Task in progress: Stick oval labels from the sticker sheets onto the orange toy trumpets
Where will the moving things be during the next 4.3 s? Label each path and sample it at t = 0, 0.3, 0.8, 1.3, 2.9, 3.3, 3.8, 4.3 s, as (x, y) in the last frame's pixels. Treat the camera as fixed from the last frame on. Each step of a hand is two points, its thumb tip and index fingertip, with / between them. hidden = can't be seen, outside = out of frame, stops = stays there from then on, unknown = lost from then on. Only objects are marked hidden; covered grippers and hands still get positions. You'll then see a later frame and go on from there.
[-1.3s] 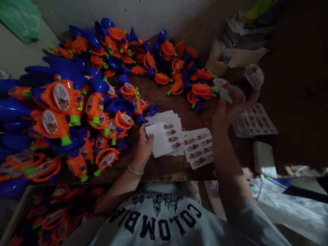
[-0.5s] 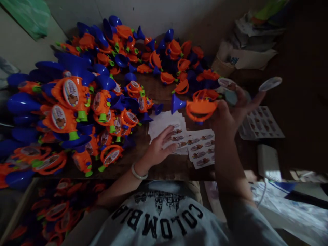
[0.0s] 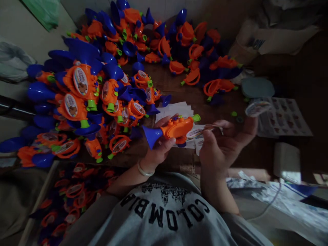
oval cartoon label: (196, 133) (185, 134) (183, 133) (179, 131) hidden hidden hidden hidden
oval cartoon label: (258, 108) (240, 107) (236, 108) (234, 105) (212, 123) (182, 137) (182, 136) (184, 136)
left hand: (174, 137)/(171, 120) (181, 143)/(173, 121) (182, 141)/(173, 122) unknown
right hand: (202, 131)/(253, 115) (188, 132)/(232, 116) (187, 131)/(230, 116) (188, 130)/(229, 114) (169, 155)/(187, 137) (193, 132)/(198, 133) (189, 133)/(194, 133) (189, 131)/(192, 132)

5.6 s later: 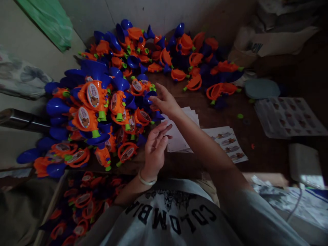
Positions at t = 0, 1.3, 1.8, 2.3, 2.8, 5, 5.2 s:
orange toy trumpet with blue bell: (194, 83) (194, 83) (194, 83) (194, 83) (194, 83) hidden (179, 128)
white sheet of oval stickers: (179, 137) (185, 148) (189, 143) (189, 144) (182, 149) (193, 144) (193, 144)
oval cartoon label: hidden hidden hidden hidden hidden (192, 120) (192, 134)
oval cartoon label: hidden hidden hidden hidden hidden (241, 108) (227, 100)
left hand: (167, 137)/(165, 127) (184, 131)/(188, 123) (187, 139)/(190, 130) (185, 138)/(188, 130) (181, 131)/(183, 124) unknown
right hand: (147, 95)/(151, 84) (190, 136)/(187, 130) (197, 147)/(191, 145) (191, 154)/(186, 157) (192, 148)/(205, 138) (189, 146)/(234, 125) (203, 133)/(238, 109)

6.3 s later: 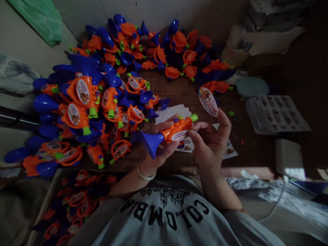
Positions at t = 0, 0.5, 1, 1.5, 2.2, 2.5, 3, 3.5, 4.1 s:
orange toy trumpet with blue bell: (176, 130) (175, 130) (174, 132) (186, 126) (178, 132) (178, 132) (175, 132) (170, 133) (131, 82)
oval cartoon label: (208, 102) (214, 100) (241, 91) (226, 105) (181, 138) (180, 138) (178, 137) (174, 134) (133, 78)
left hand: (177, 142)/(171, 126) (175, 141)/(169, 129) (172, 143)/(167, 131) (187, 146)/(175, 120) (179, 148)/(174, 123) (179, 147)/(175, 124) (177, 143)/(174, 126) (169, 138)/(165, 123) (162, 133)/(158, 121)
right hand: (187, 132)/(216, 110) (185, 131)/(220, 111) (189, 125)/(231, 102) (182, 138)/(219, 124) (188, 131)/(192, 131) (187, 132)/(190, 131) (184, 131)/(185, 130) (184, 127)/(185, 112) (140, 86)/(140, 80)

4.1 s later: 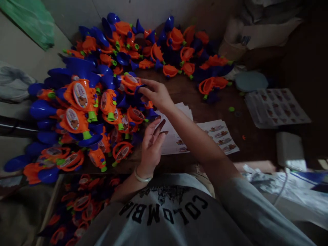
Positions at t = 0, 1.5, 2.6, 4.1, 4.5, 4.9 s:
white sheet of oval stickers: (175, 142) (174, 148) (171, 142) (173, 148) (175, 138) (182, 138)
oval cartoon label: (131, 79) (127, 90) stops
oval cartoon label: hidden hidden (200, 113) (199, 144) (222, 154) (208, 131)
oval cartoon label: hidden (186, 157) (188, 149) hidden (189, 146) (192, 149)
left hand: (164, 133)/(159, 121) (174, 125)/(174, 122) (160, 117)/(161, 115) (165, 121)/(165, 119) (171, 112)/(169, 112) (174, 111)/(172, 110)
right hand: (138, 87)/(138, 80) (185, 146)/(184, 135) (194, 150)/(209, 129) (192, 152)/(199, 148) (210, 157)/(232, 159) (201, 145)/(208, 135)

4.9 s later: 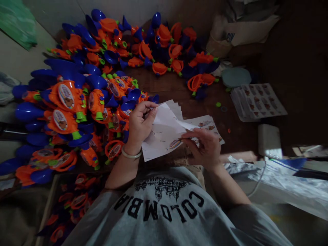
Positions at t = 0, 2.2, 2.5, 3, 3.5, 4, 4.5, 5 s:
orange toy trumpet with blue bell: (208, 79) (249, 79) (256, 74) (218, 98) (171, 128) (164, 133) (161, 136) (159, 134)
orange toy trumpet with blue bell: (195, 83) (225, 82) (228, 81) (215, 100) stops
white sheet of oval stickers: (164, 133) (163, 119) stops
white sheet of oval stickers: (206, 130) hidden (208, 136) (200, 136) stops
oval cartoon label: (190, 126) (309, 40) (313, 39) (283, 60) (239, 92) (195, 102) (196, 101) (192, 102)
oval cartoon label: (175, 143) (292, 48) (269, 58) (233, 75) (188, 95) (167, 140) (167, 139) (164, 138)
right hand: (184, 139)/(188, 129) (230, 90)/(284, 60) (234, 86)/(290, 51) unknown

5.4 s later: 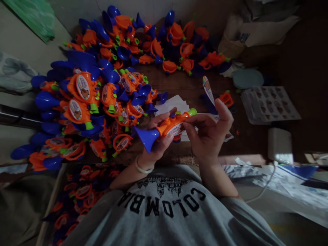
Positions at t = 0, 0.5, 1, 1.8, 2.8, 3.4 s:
orange toy trumpet with blue bell: (172, 125) (175, 123) (170, 126) (174, 127) (170, 126) (44, 77)
white sheet of oval stickers: (216, 131) (216, 131) (216, 131) (216, 131) (216, 131) (209, 130)
oval cartoon label: (209, 91) (201, 92) (185, 115) (176, 133) (173, 127) hidden
left hand: (173, 136)/(167, 116) (172, 128)/(172, 112) (179, 138)/(169, 111) (178, 144)/(174, 117) (171, 134)/(171, 118) (89, 88)/(68, 73)
right hand: (183, 125)/(214, 101) (186, 121)/(216, 94) (180, 146)/(192, 124) (181, 127)/(186, 126) (191, 115)/(214, 94) (213, 125)/(215, 121)

